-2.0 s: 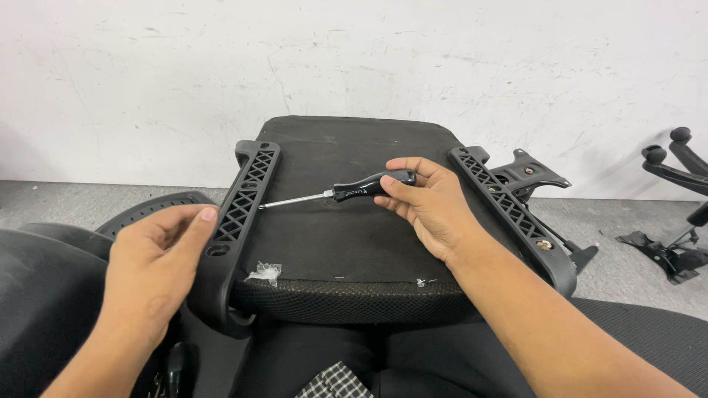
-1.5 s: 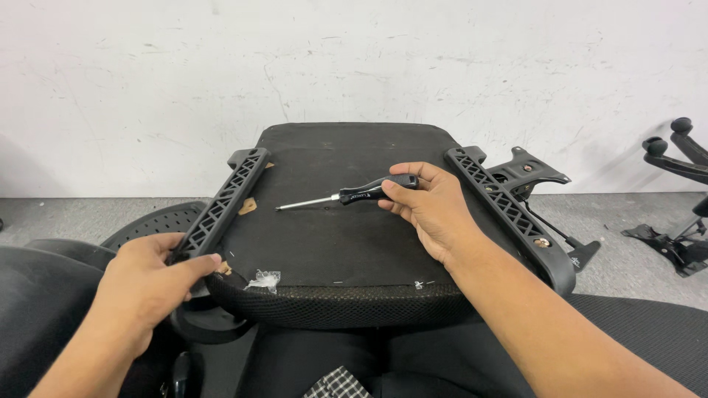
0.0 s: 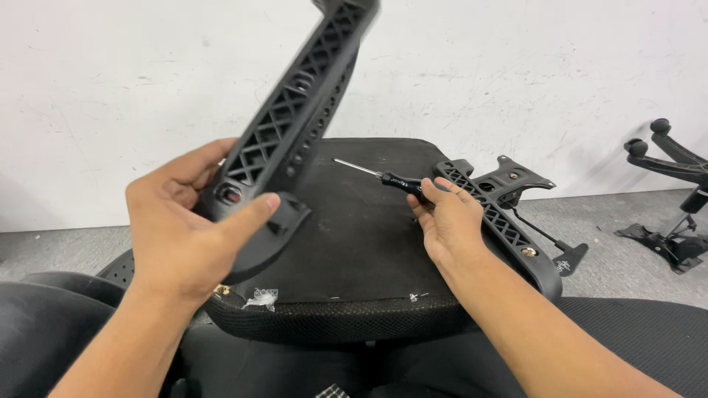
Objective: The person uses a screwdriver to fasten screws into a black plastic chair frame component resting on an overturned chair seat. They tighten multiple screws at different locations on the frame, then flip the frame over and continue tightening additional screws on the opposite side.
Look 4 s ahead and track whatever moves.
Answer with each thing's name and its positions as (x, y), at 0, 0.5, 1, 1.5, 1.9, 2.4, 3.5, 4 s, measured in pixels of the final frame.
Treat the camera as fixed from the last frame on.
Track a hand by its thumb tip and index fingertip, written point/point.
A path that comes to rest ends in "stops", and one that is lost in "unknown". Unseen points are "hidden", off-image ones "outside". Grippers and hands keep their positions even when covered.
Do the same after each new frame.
black-handled screwdriver: (396, 182) (415, 182) (403, 186) (407, 180) (397, 163) (402, 175) (436, 176) (444, 180)
black plastic loop armrest frame: (285, 122) (223, 158) (272, 189) (281, 203) (283, 199) (283, 208) stops
left hand: (270, 198)/(243, 147) (218, 191)/(223, 192) (283, 231)/(287, 233) (302, 233)/(284, 252) (343, 291)/(309, 213) (279, 223)/(268, 216) (265, 253)/(254, 263) (266, 259)/(240, 260)
right hand: (427, 183)/(434, 179) (442, 183)/(452, 181) (438, 169)/(459, 153) (429, 158)/(455, 134) (412, 116)/(434, 79) (419, 135)/(430, 112) (458, 200)/(459, 195) (459, 208)/(463, 195)

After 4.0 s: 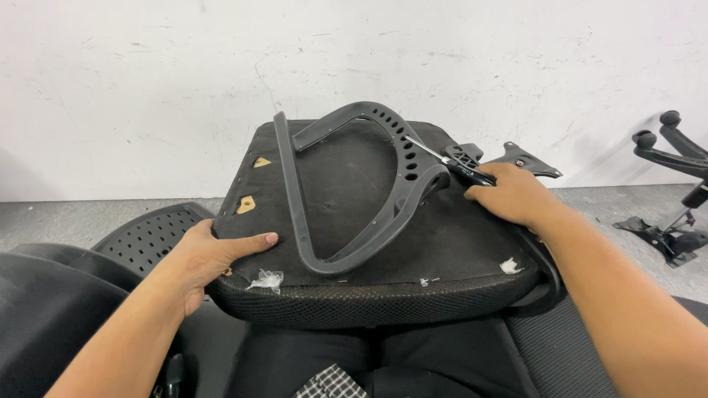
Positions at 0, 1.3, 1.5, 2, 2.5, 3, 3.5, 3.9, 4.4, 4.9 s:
black-handled screwdriver: (454, 165) (461, 183) (459, 174) (435, 161) (399, 160) (382, 164) (360, 178) (345, 185) (334, 191) (360, 186)
black plastic loop armrest frame: (292, 190) (292, 190) (292, 190) (279, 218) (290, 191) (287, 190) (288, 190) (290, 193) (292, 191) (299, 188)
black padded chair seat: (363, 217) (358, 232) (357, 229) (350, 242) stops
left hand: (272, 237)/(244, 238) (264, 280)/(214, 270) (270, 268)/(208, 181) (336, 350)/(313, 235) (349, 293)/(318, 212) (359, 293)/(316, 209) (350, 294)/(310, 197) (355, 294)/(310, 200) (364, 294)/(312, 199) (362, 294)/(325, 210)
right hand: (467, 193)/(471, 180) (474, 210)/(483, 192) (477, 204)/(488, 199) (454, 180)/(453, 158) (408, 135)/(427, 99) (384, 121)/(392, 65) (354, 150)/(362, 75) (337, 169)/(338, 82) (335, 175)/(319, 98) (353, 160)/(361, 92)

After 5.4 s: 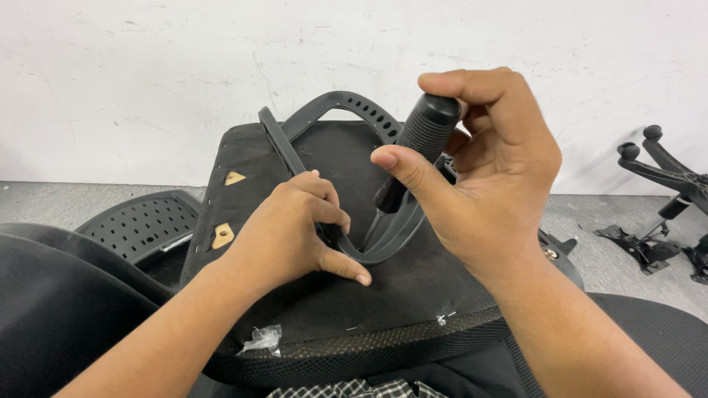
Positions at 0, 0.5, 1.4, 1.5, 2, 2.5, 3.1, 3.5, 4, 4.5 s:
black-handled screwdriver: (398, 182) (419, 180) (428, 191) (428, 190) (426, 198) (424, 197) (415, 184) (407, 185) (410, 188) (392, 194)
black plastic loop armrest frame: (299, 170) (278, 187) (279, 188) (279, 189) (279, 191) (279, 190) (275, 183) stops
left hand: (362, 286)/(343, 231) (388, 289)/(353, 242) (376, 279)/(367, 240) (375, 279)/(366, 240) (374, 281)/(368, 240) (376, 283)/(369, 236) (370, 265)/(362, 220) (372, 264)/(362, 219) (383, 268)/(361, 237) (383, 264)/(352, 239)
right hand: (379, 152)/(427, 89) (423, 140)/(457, 88) (494, 121)/(464, 139) (497, 119)/(464, 148) (509, 116)/(455, 174) (476, 142)/(442, 137) (416, 134)/(447, 157) (413, 152)/(405, 160) (404, 140)/(437, 164) (419, 173)/(410, 185)

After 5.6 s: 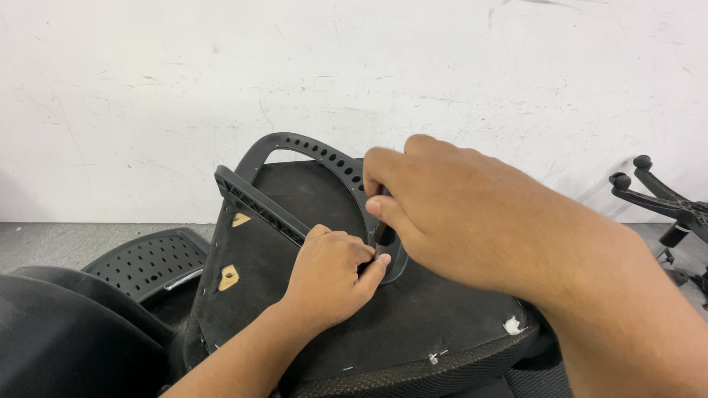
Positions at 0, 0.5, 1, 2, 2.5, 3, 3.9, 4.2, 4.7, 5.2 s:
black-handled screwdriver: (384, 233) (387, 231) (388, 220) (392, 214) (394, 211) (392, 208) (396, 216) (396, 216) (389, 216) (389, 215)
left hand: (386, 261)/(363, 280) (385, 261)/(365, 281) (386, 260)/(365, 276) (384, 260)/(363, 278) (385, 260)/(367, 276) (384, 260)/(365, 278) (406, 303)/(370, 274) (402, 325)/(368, 272) (391, 262)/(367, 272) (387, 261)/(365, 275)
right hand: (374, 203)/(393, 208) (379, 217)/(374, 235) (363, 174)/(404, 188) (389, 166)/(397, 144) (416, 161)/(392, 137) (403, 169)/(390, 134) (392, 174)/(394, 148) (392, 174)/(394, 145) (384, 183)/(391, 145) (385, 182)/(390, 148)

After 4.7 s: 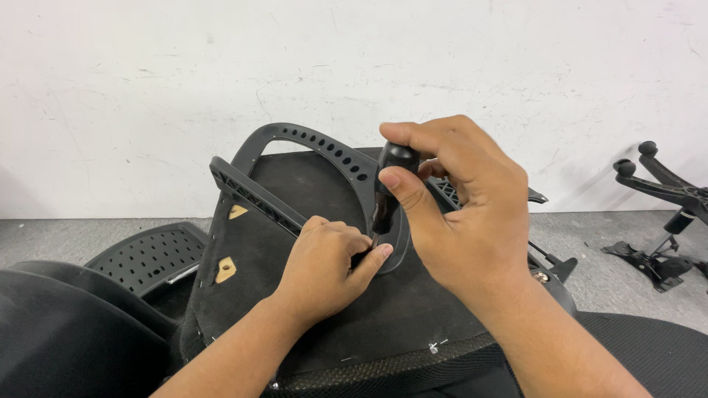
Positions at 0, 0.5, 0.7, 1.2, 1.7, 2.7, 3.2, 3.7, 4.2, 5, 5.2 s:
black-handled screwdriver: (386, 203) (386, 202) (386, 199) (389, 199) (390, 201) (390, 193) (388, 201) (381, 196) (377, 196) (373, 212) (380, 203)
left hand: (390, 251)/(367, 262) (386, 251)/(365, 265) (386, 250)/(365, 265) (386, 250)/(361, 272) (387, 249)/(364, 268) (387, 245)/(358, 271) (387, 247)/(366, 266) (387, 248)/(359, 271) stops
right hand: (380, 170)/(387, 131) (381, 169)/(386, 134) (391, 164)/(387, 124) (399, 161)/(393, 121) (397, 153)/(399, 122) (379, 136)/(396, 151) (392, 184)/(391, 167) (397, 164)/(377, 127) (393, 133)/(373, 128) (357, 114)/(360, 157) (384, 68)/(405, 161)

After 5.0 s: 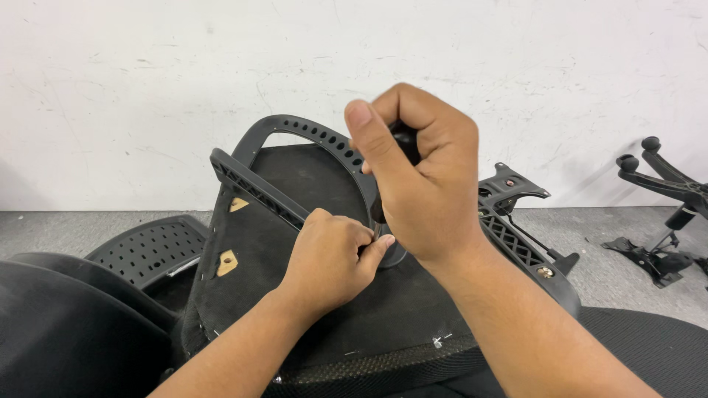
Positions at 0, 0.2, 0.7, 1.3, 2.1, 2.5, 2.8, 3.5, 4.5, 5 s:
black-handled screwdriver: (379, 206) (386, 196) (388, 192) (399, 189) (411, 195) (414, 189) (414, 192) (411, 187) (406, 189) (407, 191)
left hand: (389, 242)/(362, 263) (392, 241)/(360, 262) (393, 240)/(359, 265) (404, 278)/(363, 257) (391, 285)/(358, 262) stops
right hand: (364, 104)/(366, 149) (393, 57)/(412, 153) (373, 117)/(379, 134) (411, 142)/(403, 101) (430, 144)/(438, 106) (455, 132)/(451, 98) (428, 137)/(439, 106) (444, 135)/(441, 99) (426, 147)/(433, 102) (405, 166)/(428, 119)

